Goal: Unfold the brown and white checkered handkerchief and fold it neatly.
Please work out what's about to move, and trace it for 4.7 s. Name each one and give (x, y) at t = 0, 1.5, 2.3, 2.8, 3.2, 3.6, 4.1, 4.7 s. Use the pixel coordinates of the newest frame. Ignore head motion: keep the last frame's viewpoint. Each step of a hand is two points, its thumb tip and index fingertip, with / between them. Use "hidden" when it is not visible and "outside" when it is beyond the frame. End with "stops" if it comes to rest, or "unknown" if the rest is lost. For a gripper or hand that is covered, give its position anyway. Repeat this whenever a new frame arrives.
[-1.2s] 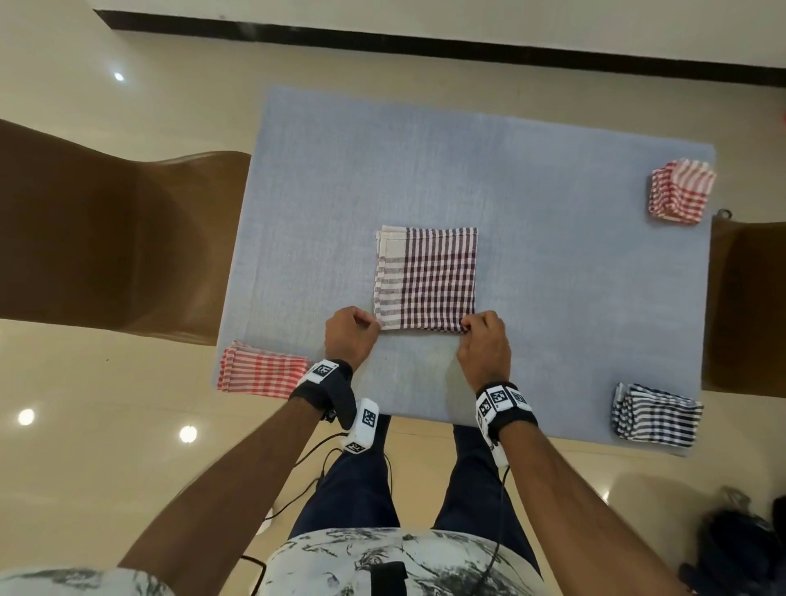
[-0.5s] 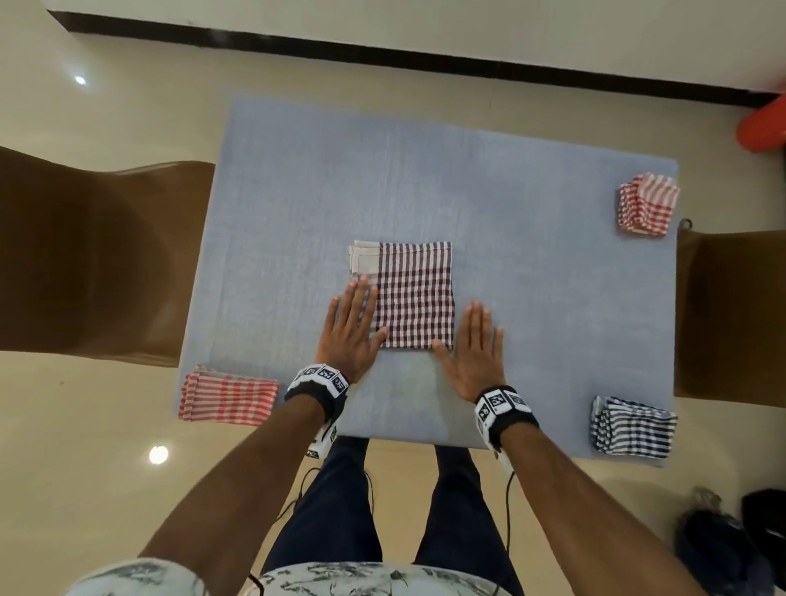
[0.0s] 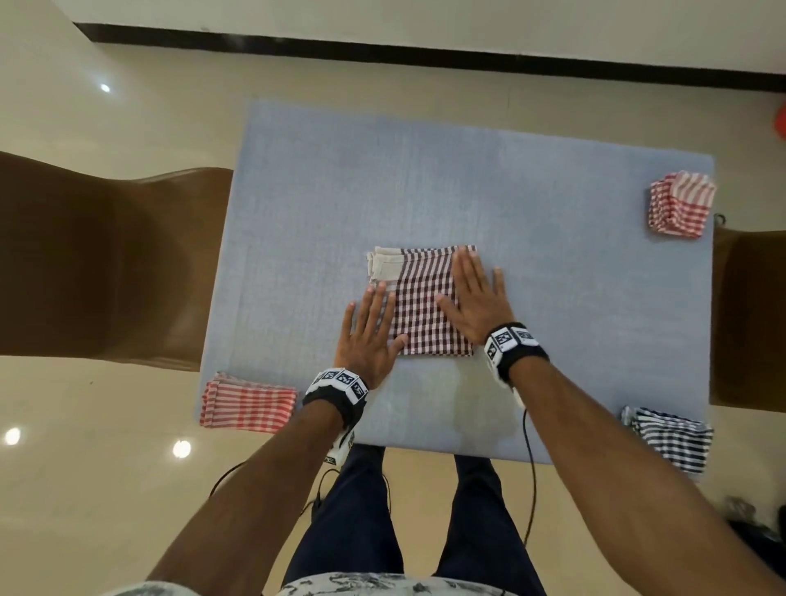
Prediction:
brown and white checkered handkerchief: (421, 301) (424, 299) (431, 304) (438, 362) (440, 351) (438, 348) stops
left hand: (403, 338)/(386, 297) (379, 339)/(366, 319) (370, 358)/(378, 344) (393, 397)/(395, 392) (394, 334)/(390, 335) (391, 334)/(384, 346) (397, 333)/(377, 334) (429, 375)/(417, 330)
right hand: (439, 296)/(457, 257) (467, 348)/(473, 341) (474, 353)/(474, 343) (491, 394)/(490, 386) (484, 332)/(484, 336) (476, 318)/(481, 327) (474, 317)/(487, 325) (441, 374)/(458, 330)

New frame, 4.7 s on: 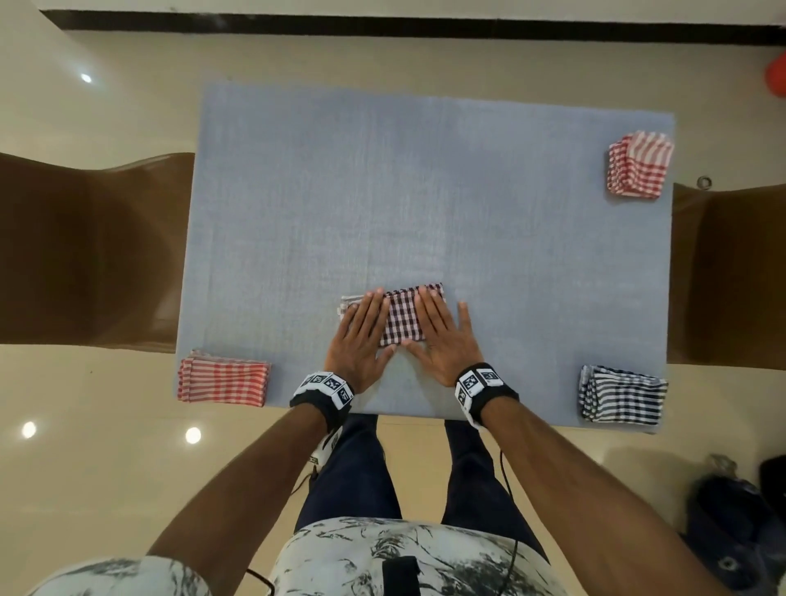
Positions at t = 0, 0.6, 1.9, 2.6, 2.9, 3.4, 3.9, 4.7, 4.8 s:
brown and white checkered handkerchief: (395, 315) (396, 315) (399, 316) (394, 319) (397, 318) (398, 322) (398, 320) (366, 295) (352, 276)
left hand: (395, 344)/(381, 302) (398, 346)/(380, 303) (376, 313)/(387, 317) (373, 309)/(363, 298) (374, 334)/(391, 306) (391, 343)/(382, 304) (393, 346)/(380, 305) (361, 300)/(339, 278) (344, 281)/(344, 276)
right hand: (405, 342)/(422, 301) (425, 313)/(447, 299) (402, 334)/(402, 312) (381, 352)/(381, 322) (401, 355)/(380, 339) (416, 321)/(408, 299) (404, 345)/(426, 305) (368, 297)/(371, 281) (357, 278)/(360, 261)

